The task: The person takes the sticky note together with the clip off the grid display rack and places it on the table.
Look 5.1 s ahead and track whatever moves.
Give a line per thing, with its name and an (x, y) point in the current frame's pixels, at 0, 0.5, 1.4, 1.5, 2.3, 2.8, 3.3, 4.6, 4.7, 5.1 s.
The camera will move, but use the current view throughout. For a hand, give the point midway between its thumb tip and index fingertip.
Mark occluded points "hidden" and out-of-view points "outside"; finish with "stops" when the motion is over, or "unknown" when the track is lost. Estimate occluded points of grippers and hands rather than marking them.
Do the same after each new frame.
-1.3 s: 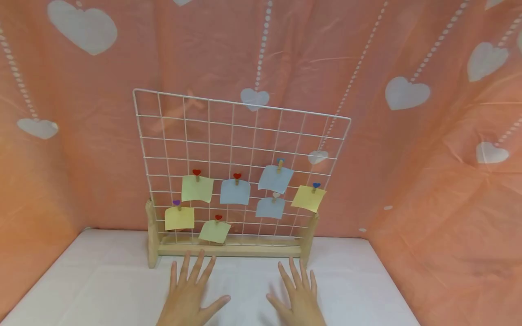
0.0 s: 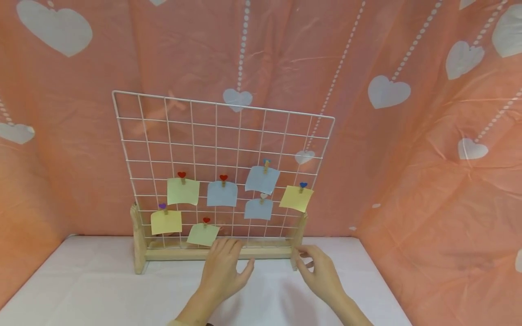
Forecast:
yellow sticky note: (296, 198) (296, 198) (296, 198) (296, 198) (296, 198) (296, 199) (296, 200) (287, 209) (285, 211) (271, 221)
wooden clip with dark blue heart: (303, 187) (303, 187) (303, 187) (303, 187) (303, 187) (303, 187) (302, 188) (307, 187) (307, 188) (305, 197)
left hand: (247, 252) (261, 242) (271, 213) (272, 211) (282, 199) (282, 196) (284, 198) (272, 210) (269, 211) (256, 222)
right hand: (294, 254) (299, 238) (304, 204) (305, 200) (302, 181) (299, 183) (300, 184) (305, 187) (304, 187) (303, 198)

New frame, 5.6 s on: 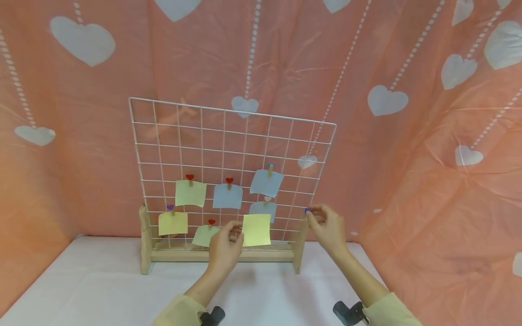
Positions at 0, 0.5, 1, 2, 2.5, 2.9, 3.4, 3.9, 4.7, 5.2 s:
yellow sticky note: (256, 230) (241, 241) (229, 250) (199, 267) (190, 274) (182, 280) (171, 287) (165, 291) stops
wooden clip with dark blue heart: (307, 213) (309, 223) (311, 231) (315, 256) (314, 267) (314, 276) (312, 281) (312, 285) (313, 288) (313, 290)
left hand: (240, 232) (225, 242) (213, 251) (182, 272) (173, 278) (164, 284) (154, 292) (148, 297) (146, 300) (147, 301)
right hand: (305, 212) (307, 223) (309, 232) (313, 256) (313, 266) (313, 275) (311, 280) (311, 283) (314, 289) (314, 290)

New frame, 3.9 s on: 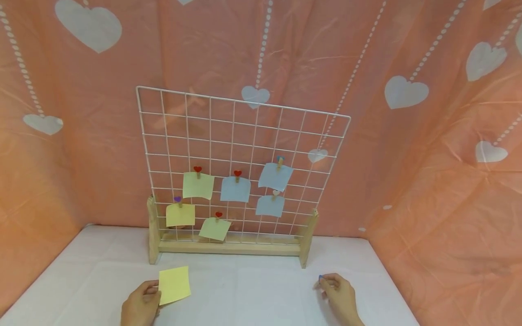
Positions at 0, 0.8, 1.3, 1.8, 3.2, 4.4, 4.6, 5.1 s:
left hand: (156, 288) (154, 290) (155, 291) (155, 287) (187, 258) (233, 225) (235, 223) (245, 214)
right hand: (318, 279) (321, 284) (321, 285) (323, 283) (310, 247) (288, 211) (284, 208) (276, 200)

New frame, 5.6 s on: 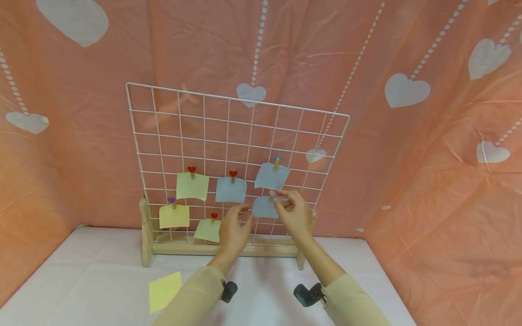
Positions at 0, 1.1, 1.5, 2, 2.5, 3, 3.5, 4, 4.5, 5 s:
blue sticky note: (265, 207) (266, 207) (267, 207) (267, 209) (262, 215) (257, 222) (248, 235) (239, 245) (230, 255) (222, 266)
wooden clip with white heart: (272, 196) (272, 197) (272, 197) (273, 198) (275, 198) (277, 203) (285, 217) (294, 228) (299, 240) (305, 253)
left hand: (249, 211) (255, 206) (255, 206) (254, 208) (249, 212) (242, 220) (233, 233) (224, 244) (215, 254) (206, 266)
right hand: (271, 196) (270, 196) (270, 196) (270, 196) (272, 195) (274, 201) (283, 216) (291, 227) (297, 238) (302, 252)

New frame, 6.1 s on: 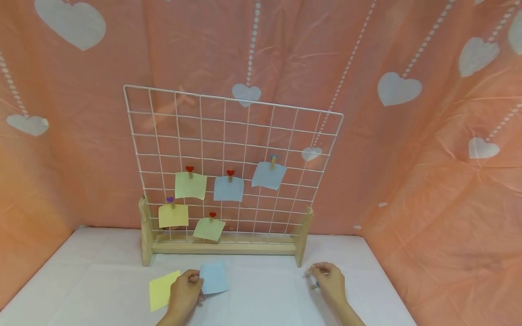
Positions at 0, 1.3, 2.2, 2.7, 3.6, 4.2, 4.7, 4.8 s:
left hand: (197, 278) (191, 277) (202, 244) (211, 231) (231, 212) (238, 200) (242, 188) (244, 186)
right hand: (310, 268) (312, 273) (307, 242) (298, 229) (290, 206) (286, 191) (285, 176) (283, 174)

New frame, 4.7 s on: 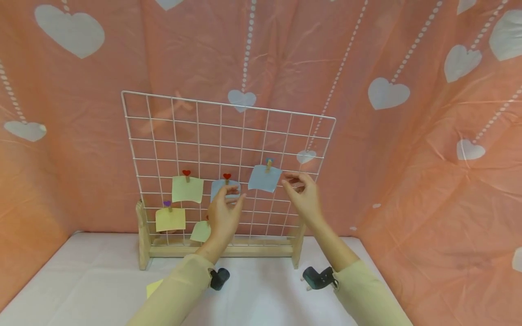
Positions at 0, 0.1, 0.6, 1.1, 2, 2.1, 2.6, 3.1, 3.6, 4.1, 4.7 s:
blue sticky note: (264, 178) (264, 178) (264, 178) (264, 178) (262, 179) (262, 178) (263, 179) (260, 187) (255, 196) (247, 209) (244, 220)
wooden clip with light blue heart: (268, 165) (268, 165) (268, 165) (268, 165) (270, 164) (270, 165) (270, 166) (277, 166) (287, 175) (297, 191) (306, 207)
left hand: (239, 191) (241, 189) (244, 182) (247, 180) (249, 180) (249, 180) (249, 181) (245, 189) (239, 199) (232, 214) (229, 226)
right hand: (280, 179) (278, 176) (274, 168) (267, 165) (266, 162) (266, 163) (268, 165) (275, 164) (285, 175) (294, 191) (303, 206)

